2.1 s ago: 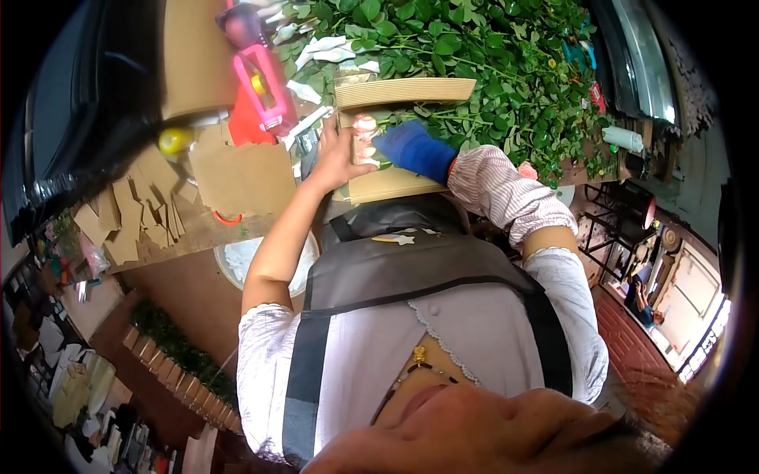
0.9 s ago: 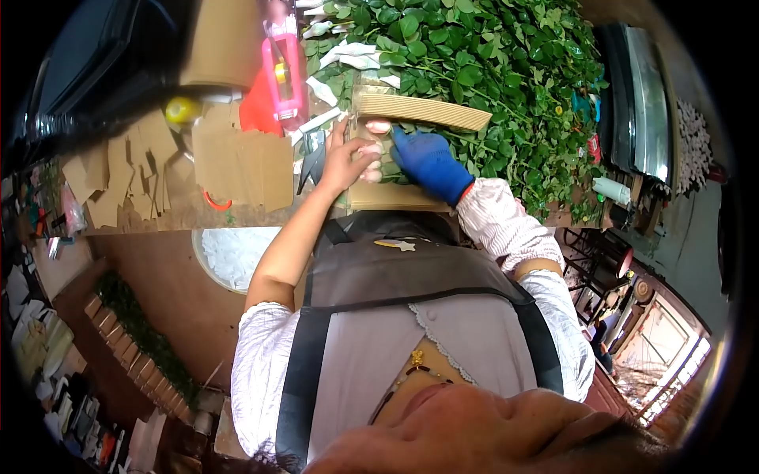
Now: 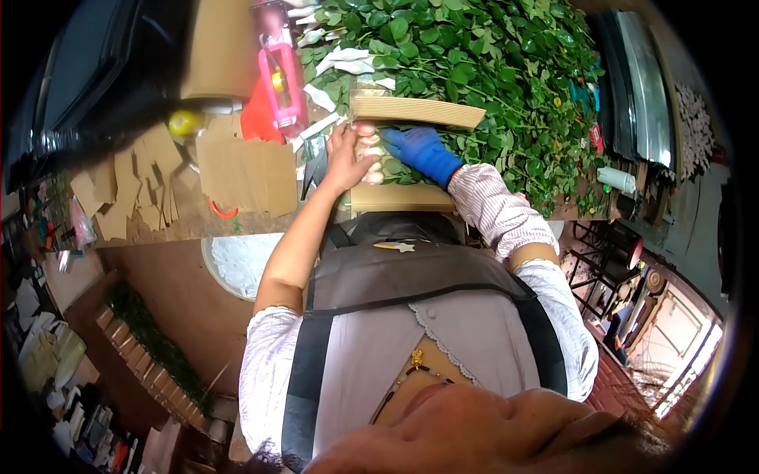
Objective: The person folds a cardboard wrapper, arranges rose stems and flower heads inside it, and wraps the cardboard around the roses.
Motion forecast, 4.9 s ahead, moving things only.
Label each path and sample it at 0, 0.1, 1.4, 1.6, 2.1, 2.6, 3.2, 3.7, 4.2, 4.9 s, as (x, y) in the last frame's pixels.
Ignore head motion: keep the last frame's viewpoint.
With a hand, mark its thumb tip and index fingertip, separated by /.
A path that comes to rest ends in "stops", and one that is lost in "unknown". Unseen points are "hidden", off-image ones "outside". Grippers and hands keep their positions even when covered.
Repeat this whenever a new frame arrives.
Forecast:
corrugated cardboard sheet: (218, 47) (218, 47) (218, 47) (218, 47) (218, 47) (198, 18) (412, 79) (414, 96) (411, 102) (399, 90)
bunch of pink roses: (389, 156) (390, 156) (388, 163) (383, 163) (382, 186) (382, 186) (382, 186) hidden hidden hidden
left hand: (375, 159)/(358, 129) (376, 158)/(360, 129) (373, 145)/(363, 136) (371, 144)/(353, 132) (219, 91)/(203, 88) (220, 57)/(215, 67) (363, 170)/(345, 153) (352, 157)/(341, 160) (391, 170)/(402, 137) (390, 169)/(395, 142)
right hand: (386, 147)/(383, 135) (386, 148)/(385, 138) (387, 143)/(380, 127) (390, 147)/(386, 131) (399, 175)/(393, 153) (399, 177)/(394, 156) (449, 141)/(443, 126) (417, 177)/(409, 169) (408, 177)/(399, 170) (266, 174)/(244, 184)

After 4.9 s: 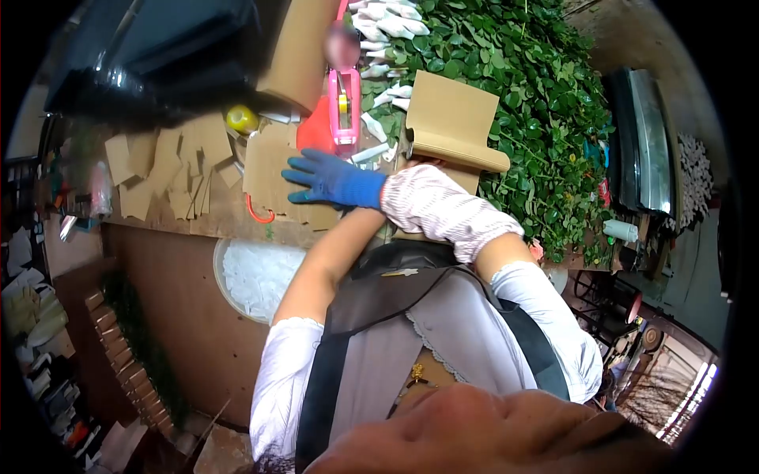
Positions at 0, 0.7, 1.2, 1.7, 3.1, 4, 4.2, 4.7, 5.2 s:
corrugated cardboard sheet: (451, 130) (453, 145) (459, 147) stops
small flat cardboard piece: (296, 178) (426, 186) (420, 188) (421, 188) (424, 177) stops
leafy long-stemmed rose: hidden hidden hidden hidden (516, 147) (457, 216) stops
leafy long-stemmed rose: hidden hidden hidden hidden hidden (491, 99) (513, 85) (462, 205) (452, 206)
left hand: (430, 201)/(436, 177) (428, 200)/(437, 176) (408, 191)/(415, 175) (419, 196)/(420, 190) (422, 207)/(426, 181) (422, 214)/(424, 202) (421, 214)/(424, 202) (421, 215)/(429, 188) (422, 201)/(427, 191)
right hand: (319, 184)/(296, 188) (436, 193)/(437, 197) (432, 191)/(442, 204) (508, 143)/(519, 115) (564, 195)/(562, 183) (506, 116)/(504, 104) (554, 124)/(549, 103) (513, 214)/(506, 206) (523, 117)/(518, 102)

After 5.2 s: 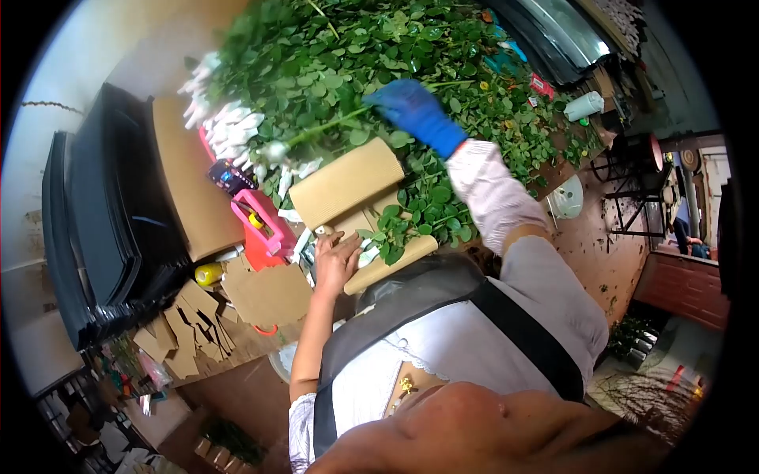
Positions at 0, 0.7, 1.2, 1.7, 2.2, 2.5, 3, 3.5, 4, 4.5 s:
leafy long-stemmed rose: (332, 124) (400, 217) (378, 222) stops
leafy long-stemmed rose: hidden hidden (403, 93) (398, 211) (393, 208) (377, 209) (377, 209) (377, 209) (377, 209) (368, 205)
leafy long-stemmed rose: hidden hidden hidden hidden hidden (366, 136) (383, 196) (363, 209) (356, 207) (356, 210)
white mesh bud sleeves: hidden hidden hidden hidden hidden hidden hidden (355, 238) (315, 234) (323, 230)
left hand: (359, 252)/(358, 241) (359, 249)/(350, 230) (355, 242)/(350, 231) (356, 243)/(334, 223) (355, 239)/(341, 223) (355, 239)/(342, 222) (357, 240)/(341, 224) (355, 237)/(336, 225) (309, 239)/(313, 236) (333, 225)/(338, 230)
right hand: (382, 115)/(366, 107) (449, 179)/(443, 177) (439, 94)/(436, 86) (436, 190)/(432, 186) (426, 174)/(422, 168) (396, 129)/(394, 118) (447, 154)/(435, 144) (371, 219)/(367, 202) (361, 215)/(366, 201) (369, 216)/(367, 202)

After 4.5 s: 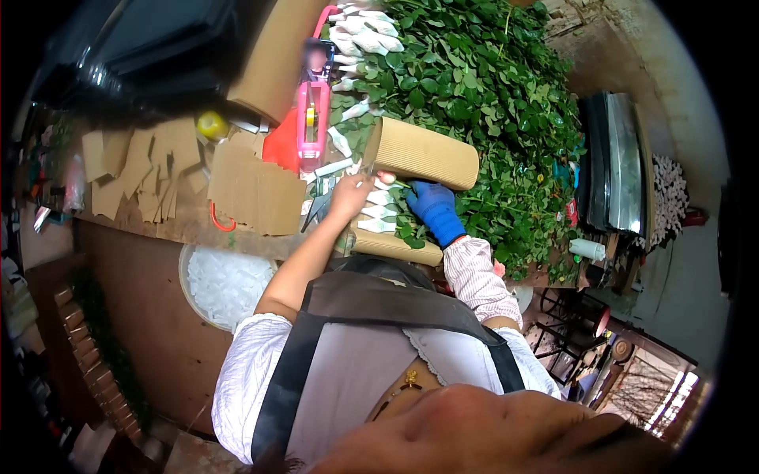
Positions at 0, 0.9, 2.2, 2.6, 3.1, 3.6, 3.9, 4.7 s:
leafy long-stemmed rose: (408, 230) (408, 230) (397, 229) (393, 229) stops
leafy long-stemmed rose: (408, 214) (408, 214) (393, 215) (391, 215) (391, 215) (389, 215) (387, 216) hidden
white mesh bud sleeves: (359, 175) (354, 174) (355, 213) (338, 230) (252, 302) hidden hidden hidden
left hand: (371, 178)/(369, 186) (353, 185)/(354, 192) (368, 224)/(359, 223) (341, 227)/(337, 232) (292, 268)/(283, 263) (374, 230)/(368, 187) (375, 230)/(369, 188) (380, 213)/(376, 193)
right hand: (407, 196)/(410, 184) (400, 203)/(411, 189) (394, 233)/(398, 225) (393, 231)/(400, 230) (396, 229)/(398, 229) (388, 219)/(392, 213) (386, 219)/(388, 212) (387, 209)/(394, 203)

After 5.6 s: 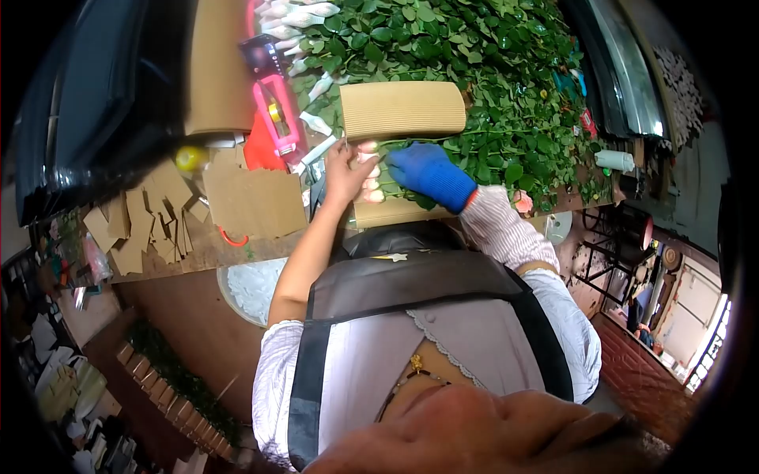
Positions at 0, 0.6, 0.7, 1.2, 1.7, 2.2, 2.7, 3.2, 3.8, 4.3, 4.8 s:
corrugated cardboard sheet: (403, 116) (403, 116) (403, 116) (430, 174) (407, 183) (398, 185) (412, 156) (416, 190) stops
small flat cardboard piece: hidden hidden hidden hidden hidden hidden (240, 212) (380, 174) (386, 165) (403, 157) (397, 159)
leafy long-stemmed rose: hidden hidden hidden hidden hidden hidden hidden hidden hidden (418, 87) (434, 85)
left hand: (374, 162)/(361, 153) (373, 163)/(363, 152) (374, 162)/(362, 150) (364, 160)/(358, 143) (395, 194)/(404, 157) (387, 180)/(404, 156) (392, 186)/(399, 155) (395, 184)/(396, 151) (379, 184)/(378, 179) stops
right hand: (391, 164)/(389, 154) (399, 157)/(381, 143) (431, 134)/(421, 114) (463, 162)/(450, 140) (417, 192)/(407, 167) (368, 228)/(354, 210) (265, 207)/(252, 217) (397, 173)/(401, 170) (395, 176)/(406, 174) (453, 81)/(451, 73) (477, 89)/(477, 73)

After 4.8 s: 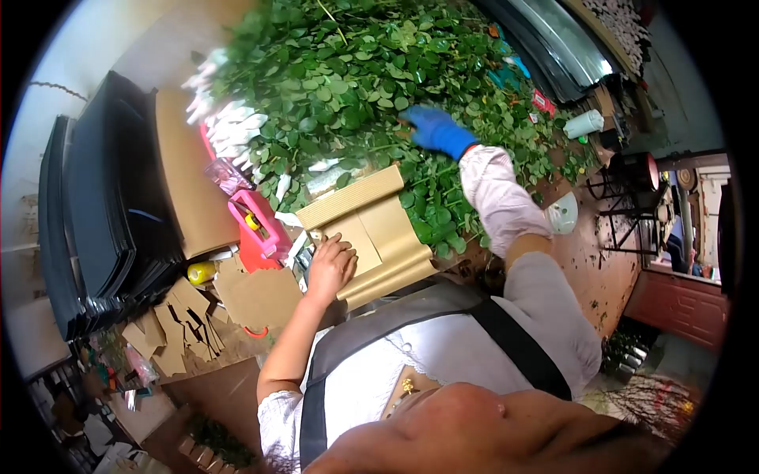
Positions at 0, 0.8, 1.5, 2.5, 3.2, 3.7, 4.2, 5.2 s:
leafy long-stemmed rose: (374, 147) (407, 240) hidden (395, 252) stops
leafy long-stemmed rose: hidden hidden hidden (324, 43) (364, 209) (393, 239) stops
leafy long-stemmed rose: hidden hidden hidden hidden hidden (323, 64) (319, 85) (389, 228)
left hand: (353, 259)/(353, 253) (356, 280)/(354, 252) (352, 271)/(356, 258) (360, 269)/(358, 258) (361, 273)/(345, 238) (361, 271)/(355, 242) (352, 261)/(353, 247) (351, 252)/(347, 236)
right hand: (412, 133)/(407, 117) (450, 226)/(441, 217) (296, 28)/(288, 24) (372, 41)/(367, 28) (459, 177)/(448, 171) (377, 82)/(370, 71) (369, 70)/(346, 60) (367, 70)/(355, 57)

